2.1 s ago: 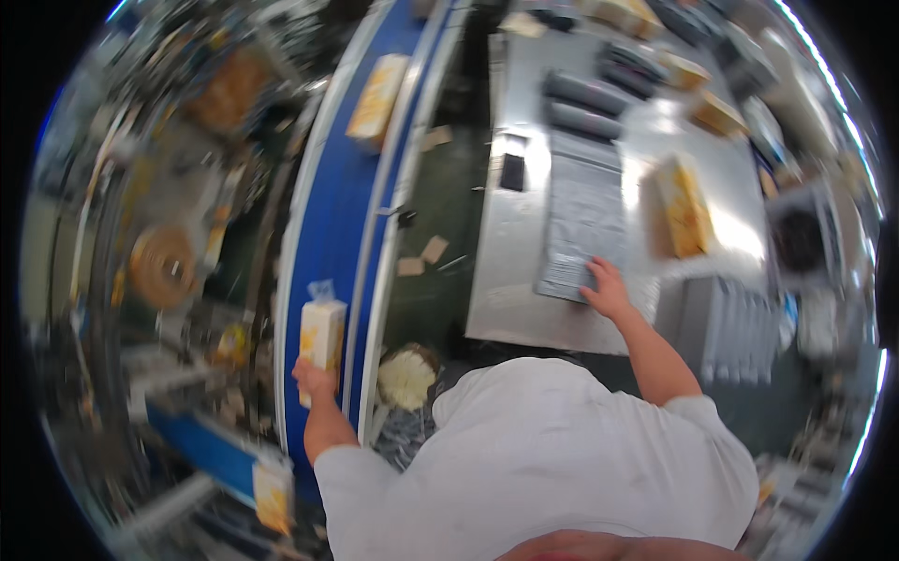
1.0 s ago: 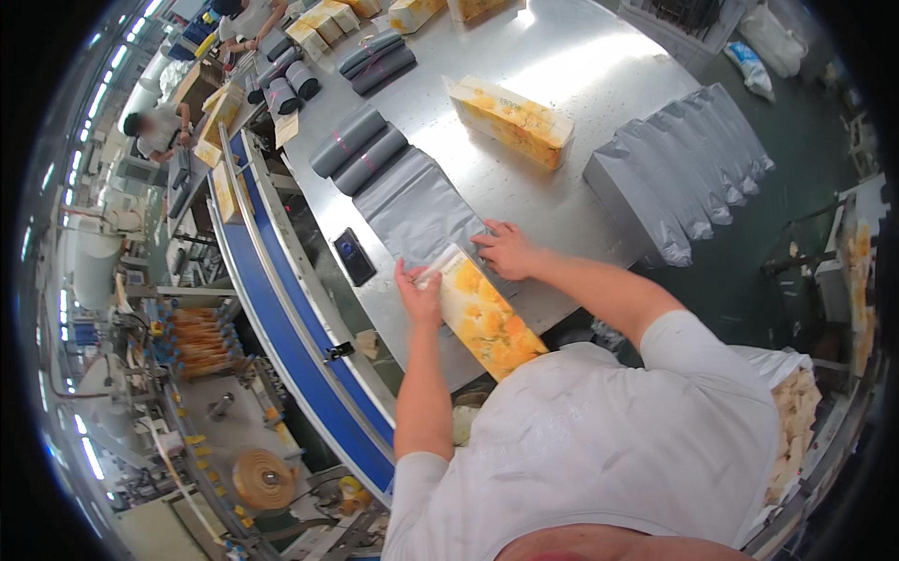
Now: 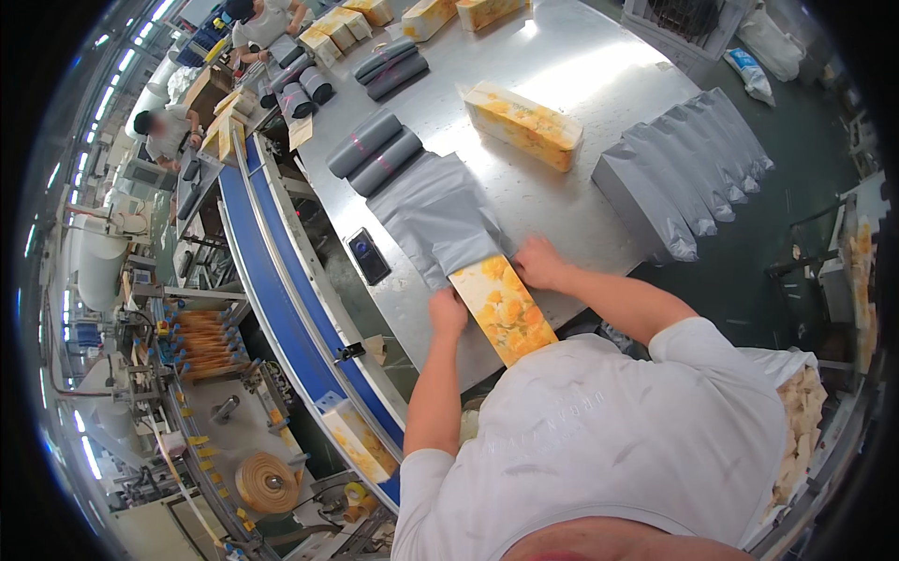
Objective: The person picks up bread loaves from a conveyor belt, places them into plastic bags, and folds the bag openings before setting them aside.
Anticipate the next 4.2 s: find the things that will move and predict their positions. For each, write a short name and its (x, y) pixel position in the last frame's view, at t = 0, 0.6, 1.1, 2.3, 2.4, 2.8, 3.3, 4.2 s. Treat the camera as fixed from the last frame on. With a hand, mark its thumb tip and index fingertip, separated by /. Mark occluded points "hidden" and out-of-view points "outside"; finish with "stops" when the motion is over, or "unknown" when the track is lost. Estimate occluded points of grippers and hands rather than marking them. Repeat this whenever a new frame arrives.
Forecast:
gray plastic bag: (447, 222) (470, 245) (483, 253) (469, 242) (470, 237) (460, 231) (557, 229) (650, 217)
left hand: (464, 298)/(460, 297) (485, 335)/(481, 337) (501, 342)/(500, 340) (477, 339)/(481, 332) (476, 333)/(475, 330) (442, 294)/(440, 297) (514, 302)/(497, 271) (501, 313)/(480, 281)
right hand: (518, 270)/(522, 269) (509, 327)/(507, 322) (537, 332)/(542, 332) (548, 298)/(539, 300) (542, 292)/(537, 289) (515, 252)/(522, 244) (587, 274)/(597, 247) (613, 259)/(624, 232)

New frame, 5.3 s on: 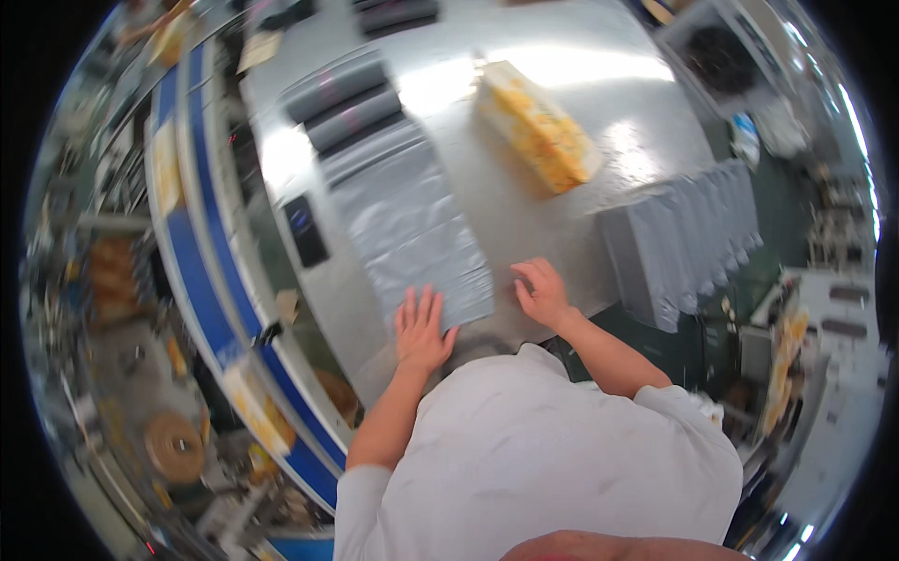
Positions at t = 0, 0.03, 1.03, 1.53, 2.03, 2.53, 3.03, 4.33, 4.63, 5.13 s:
yellow and white loaf pack: hidden hidden (312, 455) (368, 334) (450, 329) (455, 323) (454, 315) hidden hidden hidden
gray plastic bag: (414, 238) (414, 238) (414, 238) (414, 238) (398, 208) (397, 211) (410, 217) (422, 273) (418, 270) (410, 244)
left hand: (453, 330)/(437, 294) (453, 329)/(437, 294) (319, 463)/(294, 463) (343, 347)/(324, 325) (401, 279)/(373, 253) (421, 287)/(393, 270) (406, 311)/(401, 308) (414, 374)/(414, 362) (416, 361)/(421, 350) (390, 305)/(390, 314)
right hand: (521, 283)/(517, 266) (506, 287)/(500, 270) (457, 300)/(443, 272) (448, 300)/(451, 258) (464, 267)/(443, 244) (469, 282)/(453, 262) (481, 291)/(483, 287) (588, 385)/(585, 377) (505, 336)/(487, 335) (469, 276)/(472, 273)

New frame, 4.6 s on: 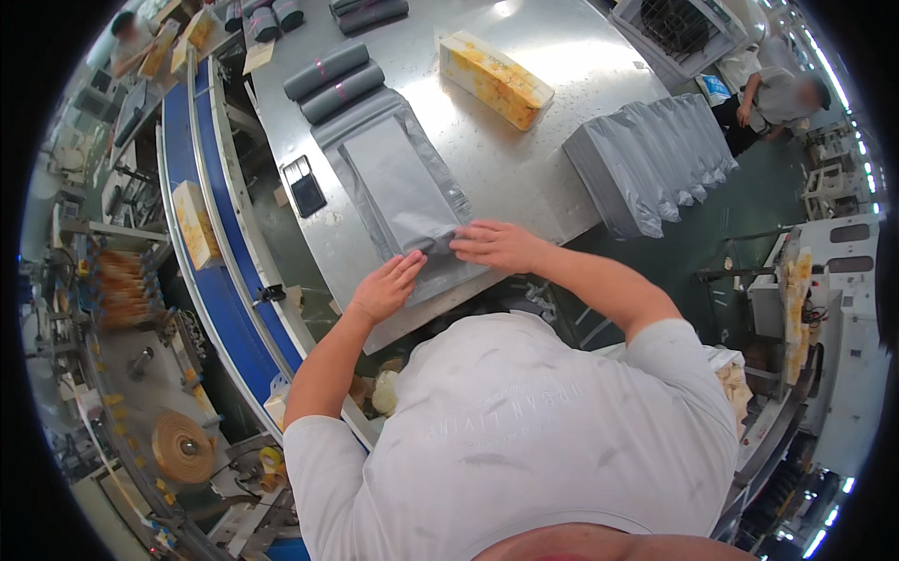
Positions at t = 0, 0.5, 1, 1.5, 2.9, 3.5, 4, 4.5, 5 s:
gray plastic bag: (403, 194) (397, 182) (458, 180) (562, 187) hidden hidden hidden hidden hidden
yellow and white loaf pack: hidden hidden hidden hidden (367, 235) (424, 257) (436, 263) (427, 249) hidden
gray plastic bag: hidden hidden (393, 175) (393, 175) (393, 175) (395, 153) (380, 151) (382, 155) (404, 189)
left hand: (407, 290)/(411, 279) (381, 241)/(382, 251) (436, 253)/(418, 222) (421, 267)/(406, 238) (354, 276)/(335, 258) (389, 212)/(350, 199) (404, 211)/(380, 203) (386, 231)/(380, 231) (409, 282)/(404, 284)
right hand: (491, 256)/(472, 252) (453, 209)/(456, 211) (496, 215)/(506, 202) (500, 235)/(498, 208) (420, 186)/(411, 160) (446, 208)/(436, 195) (450, 212)/(429, 194) (453, 205)/(454, 204) (474, 270)/(479, 266)

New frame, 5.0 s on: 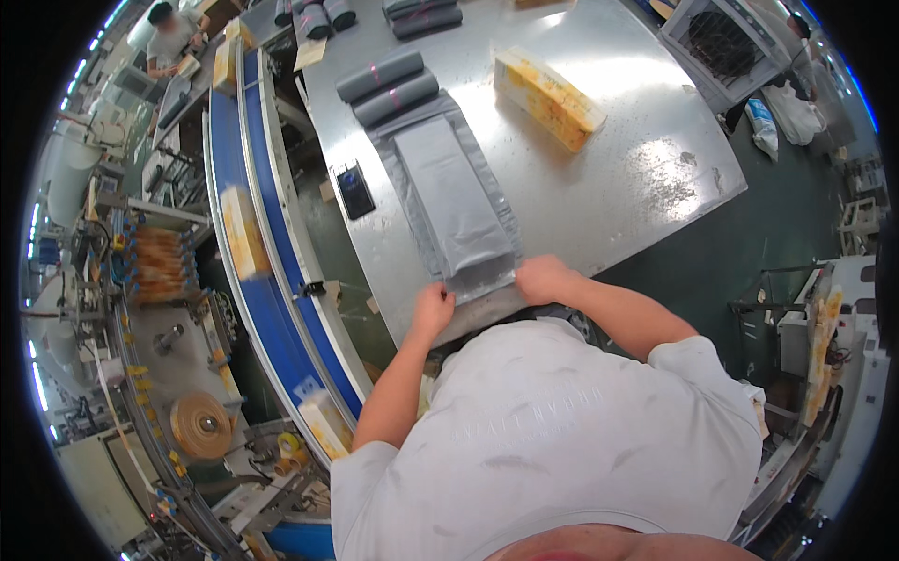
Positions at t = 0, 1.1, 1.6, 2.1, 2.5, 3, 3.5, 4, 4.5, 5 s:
gray plastic bag: (455, 201) (449, 199) (435, 194) (561, 225) (660, 185) (671, 192) stops
yellow and white loaf pack: hidden hidden hidden hidden (293, 548) (293, 548) (297, 420) (476, 264) (557, 215) (533, 229)
gray plastic bag: hidden hidden hidden (442, 186) (442, 186) (442, 186) (442, 186) (442, 186) (448, 150) (439, 168)
left hand: (450, 293)/(445, 294) (446, 292)/(452, 282) (421, 251)/(418, 252) (485, 281)/(469, 251) (465, 292)/(450, 263) (351, 412)/(327, 410) (313, 399)/(283, 401) (437, 243)/(420, 229) (459, 224)/(454, 203) (434, 235)/(423, 230)
right hand: (516, 288)/(522, 285) (527, 266)/(511, 263) (491, 224)/(497, 225) (607, 253)/(602, 233) (658, 213)/(675, 189) (479, 242)/(472, 210) (480, 241)/(473, 214) (468, 258)/(472, 229) (496, 215)/(478, 185) (492, 211)/(494, 210)

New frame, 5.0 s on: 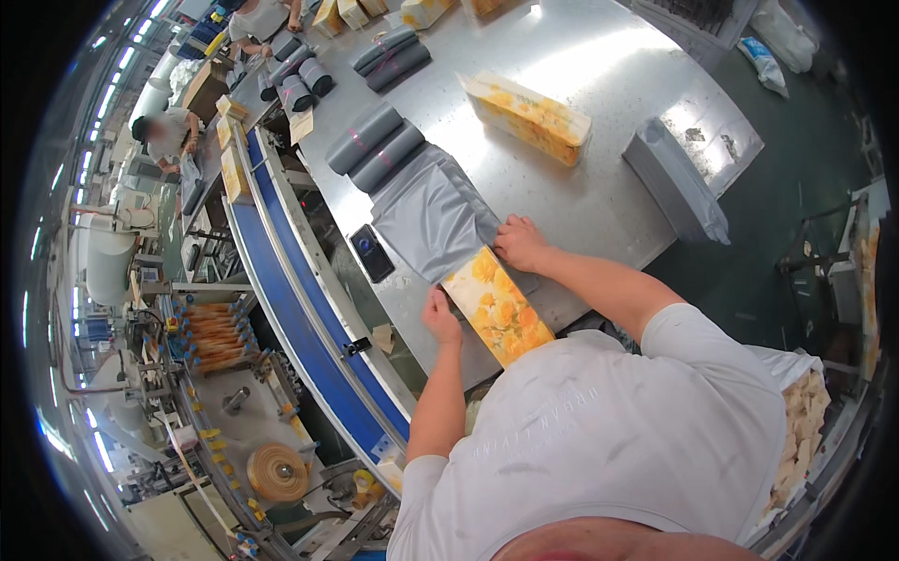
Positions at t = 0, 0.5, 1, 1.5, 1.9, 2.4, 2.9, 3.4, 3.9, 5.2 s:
gray plastic bag: (438, 222) (480, 276) (465, 244) (475, 257) (457, 249) (449, 243) (564, 232) (656, 202) stops
yellow and white loaf pack: hidden hidden hidden hidden hidden hidden hidden (396, 498) (376, 447) (497, 317)
gray plastic bag: hidden hidden hidden hidden hidden hidden (454, 246) (454, 246) (454, 246) (435, 218)
left hand: (449, 288)/(439, 283) (498, 360)/(495, 357) (487, 341)/(486, 339) (494, 359)/(490, 352) (481, 334)/(485, 328) (447, 303)/(448, 306) (525, 318)/(514, 292) (487, 349)/(483, 342) (397, 452)/(375, 453) (463, 284)/(454, 262)
right hand: (498, 251)/(500, 248) (559, 329)/(560, 326) (486, 341)/(490, 336) (672, 338)/(677, 337) (547, 289)/(530, 294) (508, 259)/(513, 256) (611, 275)/(621, 244) (555, 284)/(547, 266) (508, 300)/(496, 276) (493, 255)/(471, 235)

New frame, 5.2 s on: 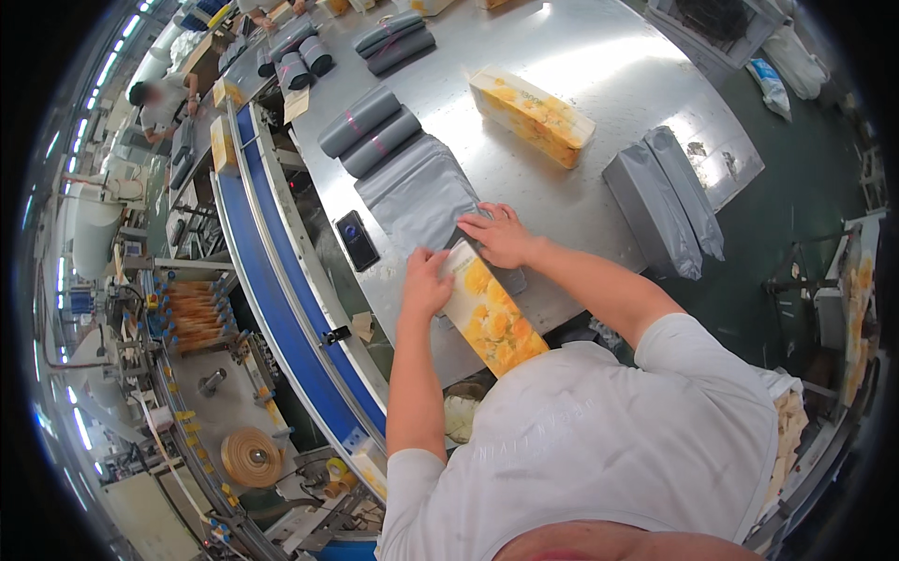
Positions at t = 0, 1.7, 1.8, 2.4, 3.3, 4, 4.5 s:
gray plastic bag: (428, 208) (455, 266) (455, 265) (443, 258) (481, 244) (633, 216) (623, 244)
left hand: (452, 277)/(444, 254) (480, 353)/(480, 352) (483, 356)/(482, 353) (464, 345)/(467, 334) (491, 315)/(476, 290) (478, 345)/(467, 320) (383, 436)/(365, 434)
right hand: (485, 249)/(463, 227) (546, 354)/(550, 349) (572, 353)/(575, 349) (531, 300)/(526, 303) (511, 267)/(522, 253) (593, 240)/(604, 217) (499, 258)/(487, 235)

